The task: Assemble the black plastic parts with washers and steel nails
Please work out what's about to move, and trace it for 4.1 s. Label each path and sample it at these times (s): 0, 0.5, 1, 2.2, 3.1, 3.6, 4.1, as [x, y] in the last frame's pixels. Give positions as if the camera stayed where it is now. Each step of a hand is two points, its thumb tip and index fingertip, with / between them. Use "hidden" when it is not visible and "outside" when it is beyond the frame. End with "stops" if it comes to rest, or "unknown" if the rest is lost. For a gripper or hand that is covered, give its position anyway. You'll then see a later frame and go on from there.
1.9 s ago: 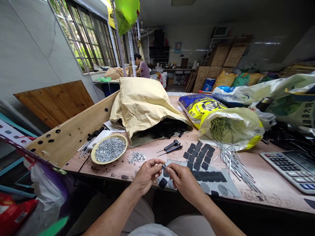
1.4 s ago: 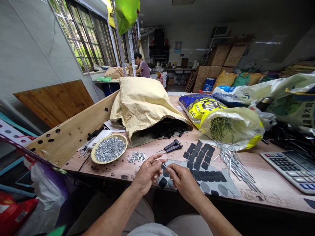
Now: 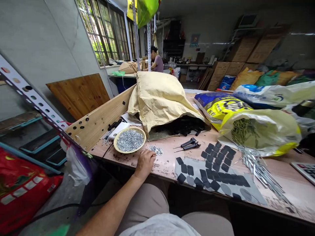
black plastic part with nail: [190, 147] [190, 147] [186, 144] [186, 165] [187, 162] [242, 187] [166, 175]
left hand: [154, 157]/[158, 156] [157, 154]/[159, 156] [167, 151]/[162, 152] [185, 160]/[178, 158] [188, 159]/[183, 154] [180, 161]/[175, 152] [162, 154]/[161, 148]

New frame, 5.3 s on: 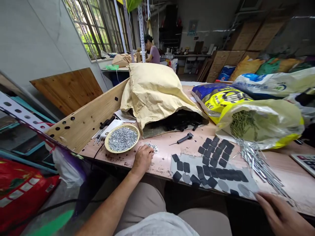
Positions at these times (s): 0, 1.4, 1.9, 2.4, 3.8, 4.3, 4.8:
black plastic part with nail: [184, 139] [174, 161] [176, 164] [178, 167] [182, 176] outside hidden
left hand: [152, 153]/[155, 154] [171, 157]/[168, 159] [174, 159]/[172, 162] [178, 165]/[177, 164] [155, 155]/[153, 148] [163, 143]/[165, 137] [176, 130]/[180, 123]

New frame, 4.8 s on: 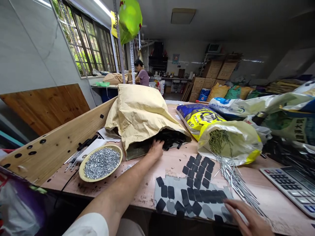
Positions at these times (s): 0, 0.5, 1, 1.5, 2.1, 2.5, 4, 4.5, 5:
bunch of black plastic parts: [166, 142] [168, 154] [167, 166] [167, 166] [167, 155] [156, 153] [179, 184] [183, 184] [190, 191]
left hand: [163, 150]/[166, 143] [165, 158]/[168, 154] [158, 163]/[164, 155] [152, 165]/[163, 164] [160, 164]/[162, 156] [158, 160]/[156, 151] [185, 195]/[183, 179] [195, 198]/[187, 181] [194, 205]/[195, 185]

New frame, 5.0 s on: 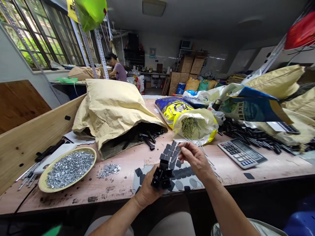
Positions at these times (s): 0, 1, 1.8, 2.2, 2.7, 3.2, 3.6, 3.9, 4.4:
bunch of black plastic parts: [162, 175] [162, 175] [166, 173] [161, 173] [162, 169] [163, 165] [165, 160] [168, 164] [160, 160]
steel nail: hidden [199, 153] [179, 160] hidden hidden hidden hidden hidden hidden
steel nail: hidden hidden hidden hidden hidden [201, 146] [176, 154] [180, 156] hidden
left hand: [166, 186]/[166, 169] [169, 183]/[165, 167] [172, 182]/[168, 163] [169, 178]/[163, 161] unknown
right hand: [182, 148]/[179, 147] [199, 158]/[198, 155] [181, 164]/[179, 153] [191, 158]/[188, 147] [200, 144]/[202, 143] [199, 145]/[200, 148] [173, 159]/[173, 159] [176, 161]/[173, 157] [210, 145]/[211, 143]

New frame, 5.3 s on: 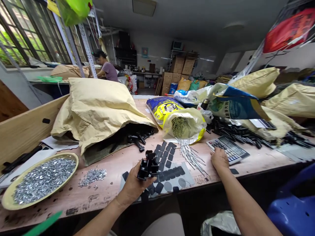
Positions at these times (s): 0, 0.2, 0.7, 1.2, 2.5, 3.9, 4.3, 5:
bunch of black plastic parts: [148, 167] [146, 166] [143, 166] [147, 164] [132, 148] [148, 153] [139, 142] [141, 147]
steel nail: hidden hidden hidden hidden [195, 154] [141, 159] hidden hidden
left hand: [156, 176]/[151, 165] [154, 176]/[150, 165] [154, 174]/[148, 162] [154, 173]/[150, 162] [141, 159]/[136, 154] [148, 168]/[145, 152] [144, 161]/[140, 148] [133, 157]/[138, 147]
right hand: [213, 153]/[216, 151] [215, 154]/[218, 153] [218, 157]/[220, 157] [206, 149]/[203, 149] [199, 158]/[197, 158] [139, 162]/[137, 159] [151, 151]/[151, 142] [179, 160]/[176, 156]

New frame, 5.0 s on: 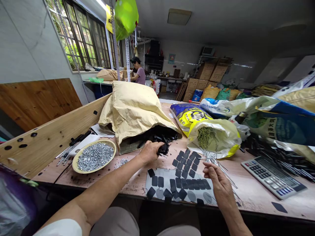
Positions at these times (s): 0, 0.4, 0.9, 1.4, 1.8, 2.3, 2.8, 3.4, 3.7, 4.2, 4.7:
bunch of black plastic parts: [162, 147] [168, 154] [165, 152] [165, 155] stops
black plastic part with nail: hidden hidden hidden [158, 163] [156, 162] [160, 170] [172, 215] [159, 194] [152, 198] [149, 192] [147, 194]
left hand: [159, 154]/[165, 147] [167, 162]/[168, 149] [169, 151]/[168, 142] [167, 158]/[168, 151] [164, 157]/[167, 152] [170, 166]/[170, 157] [178, 217]/[184, 197] [127, 177]/[128, 179] [125, 177]/[124, 180] [144, 187]/[141, 184] [145, 190]/[140, 187]
right hand: [210, 168]/[204, 164] [208, 170]/[203, 165] [180, 166]/[178, 162] [164, 173]/[161, 169] [165, 168]/[161, 166] [172, 169]/[172, 166] [172, 187]/[169, 186] [157, 195]/[157, 200] [152, 198]/[151, 204] [152, 197]/[147, 193] [151, 198]/[147, 196]

